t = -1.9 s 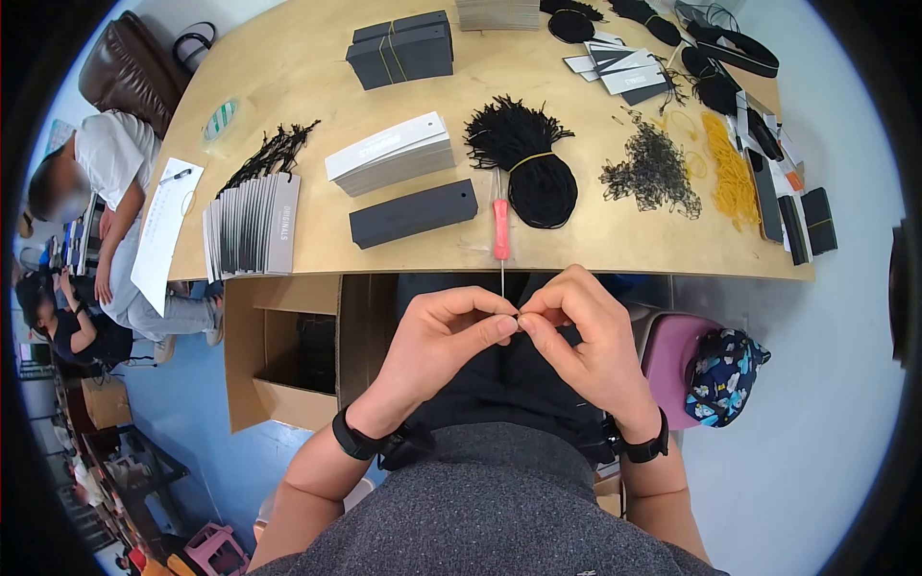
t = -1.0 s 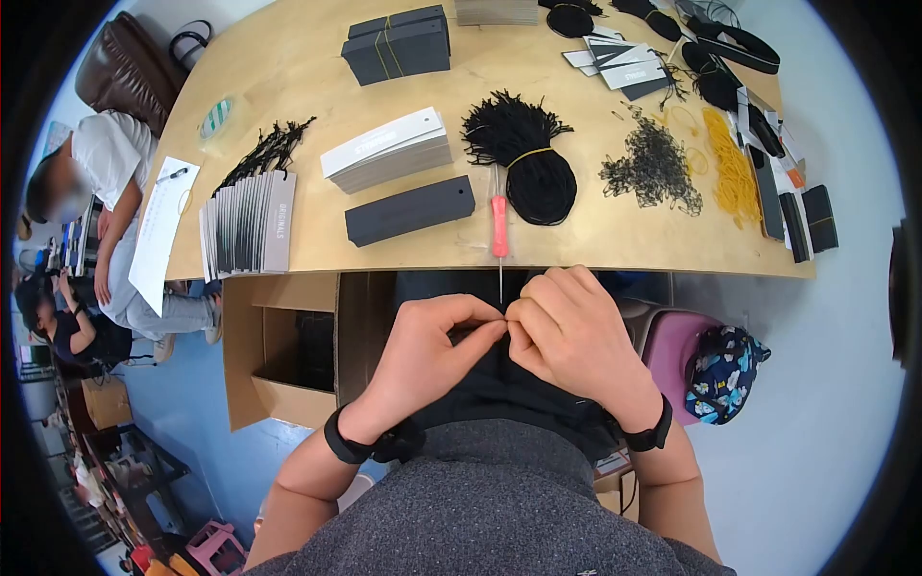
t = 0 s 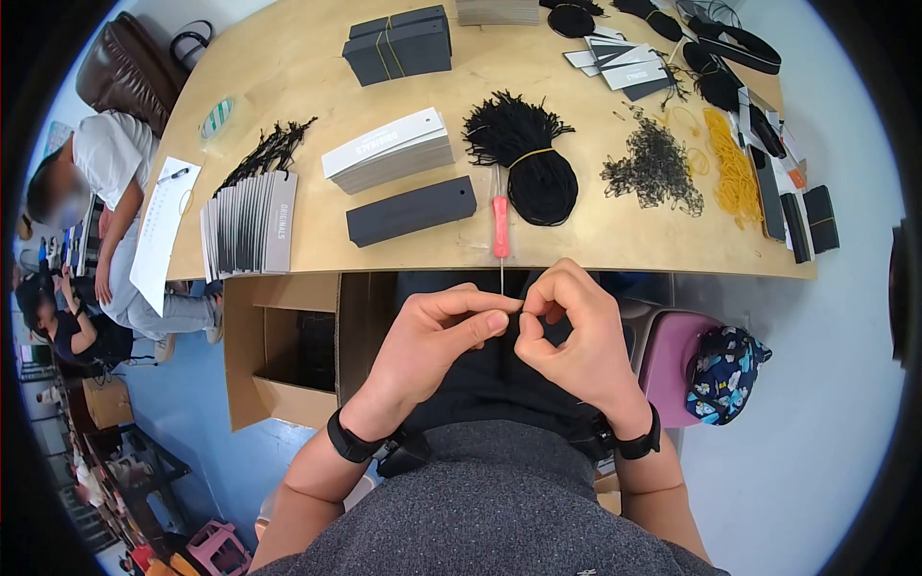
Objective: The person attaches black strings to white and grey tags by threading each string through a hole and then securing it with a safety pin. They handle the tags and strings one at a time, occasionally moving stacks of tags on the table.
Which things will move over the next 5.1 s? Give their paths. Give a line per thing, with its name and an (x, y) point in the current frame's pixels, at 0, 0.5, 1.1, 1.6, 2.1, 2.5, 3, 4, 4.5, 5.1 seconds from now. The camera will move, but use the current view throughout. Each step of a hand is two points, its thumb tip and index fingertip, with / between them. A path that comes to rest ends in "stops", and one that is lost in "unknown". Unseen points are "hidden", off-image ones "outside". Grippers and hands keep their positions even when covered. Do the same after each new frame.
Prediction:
black string: (514, 314) (509, 314) (514, 307) (514, 305) (510, 303) (513, 305) (517, 308) (486, 313) (493, 310) (506, 319)
left hand: (503, 317)/(514, 306) (496, 311)/(511, 303) (506, 314)/(509, 308) (500, 312)/(501, 304) (494, 307)/(497, 301) (493, 310)/(498, 301) (500, 311)/(505, 304) (476, 314)/(482, 298) (476, 316)/(487, 295) (487, 337)/(520, 297)
right hand: (525, 320)/(540, 309) (545, 320)/(559, 306) (552, 302)/(561, 288) (527, 307)/(532, 294) (547, 300)/(555, 290) (530, 308)/(532, 296) (539, 314)/(548, 302) (474, 336)/(476, 266) (520, 332)/(542, 218) (501, 340)/(497, 313)

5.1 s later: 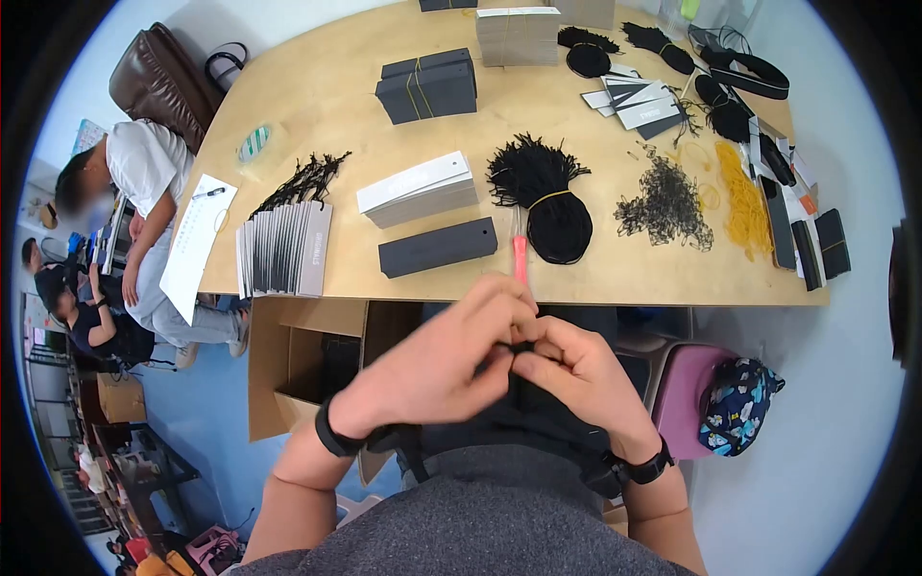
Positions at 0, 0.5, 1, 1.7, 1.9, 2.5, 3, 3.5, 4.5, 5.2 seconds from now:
black string: (520, 348) (560, 353) (564, 357) (560, 358) (558, 358) (561, 364) (561, 367) (571, 359) (534, 339) (519, 370)
white tag: (412, 180) (412, 180) (412, 180) (428, 230) (430, 230) (453, 235) (447, 226) (498, 337) (498, 326) (486, 362)
left hand: (502, 364)/(532, 329) (427, 166)/(422, 146) (362, 241)/(367, 227) (383, 248)/(387, 227) (407, 238)/(407, 212) (461, 252)/(462, 221) (451, 241)/(458, 213) (501, 355)/(507, 330) (511, 337)/(508, 311) (496, 370)/(502, 357)
right hand: (515, 367)/(513, 343) (551, 358)/(545, 352) (560, 363)/(554, 356) (552, 365)/(548, 358) (552, 364)/(546, 357) (554, 368)/(548, 362) (555, 372)/(549, 366) (570, 364)/(563, 358) (543, 347)/(548, 345) (526, 377)/(519, 371)

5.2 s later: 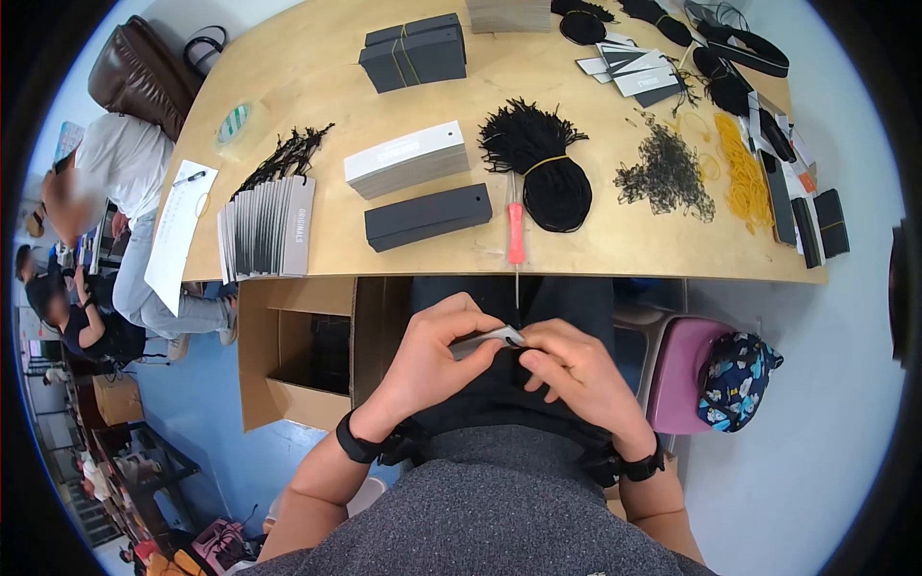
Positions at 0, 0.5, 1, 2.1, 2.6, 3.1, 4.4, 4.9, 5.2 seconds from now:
black string: (519, 346) (519, 336) (512, 351) (597, 314) (313, 101) (334, 152) stops
white tag: (484, 338) (480, 346) (478, 335) (515, 363) (294, 182) (292, 215) (291, 225) stops
black string: hidden hidden hidden hidden hidden hidden (555, 251) (571, 279) (572, 305)
left hand: (494, 347)/(501, 332) (486, 354)/(498, 339) (489, 345)/(500, 334) (513, 374)/(553, 320) (281, 178)/(278, 146) (285, 214)/(284, 191) (548, 235)/(575, 242) (574, 301)/(590, 313) (563, 330)/(573, 341)
right hand: (526, 353)/(519, 347) (531, 321)/(528, 333) (516, 364)/(517, 345) (646, 273)/(636, 283) (636, 303)/(608, 303) (595, 251)/(591, 243) (542, 368)/(556, 363) (623, 287)/(622, 269) (602, 316)/(601, 310)

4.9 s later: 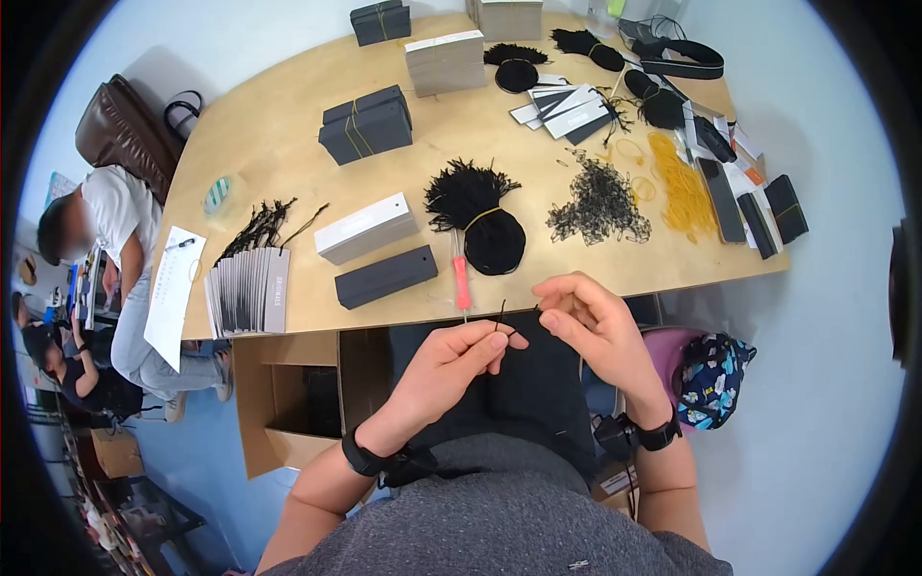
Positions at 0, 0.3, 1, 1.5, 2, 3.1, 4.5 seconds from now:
black string: (500, 317) (503, 338) (506, 338) (502, 335) (498, 319) (490, 322) (492, 342)
small black safety pin: hidden hidden hidden hidden (531, 287) (495, 321) (493, 339)
left hand: (502, 335)/(522, 342) (499, 360)/(513, 368) (498, 346)/(502, 340) (493, 344)/(497, 340) (488, 329)/(493, 325) (486, 333)/(490, 327) (479, 352)/(485, 336)
right hand: (544, 317)/(543, 302) (526, 344)/(526, 339) (567, 277)/(568, 270) (573, 240)/(578, 237) (541, 283)/(545, 283) (502, 317)/(505, 317) (495, 356)/(505, 348)

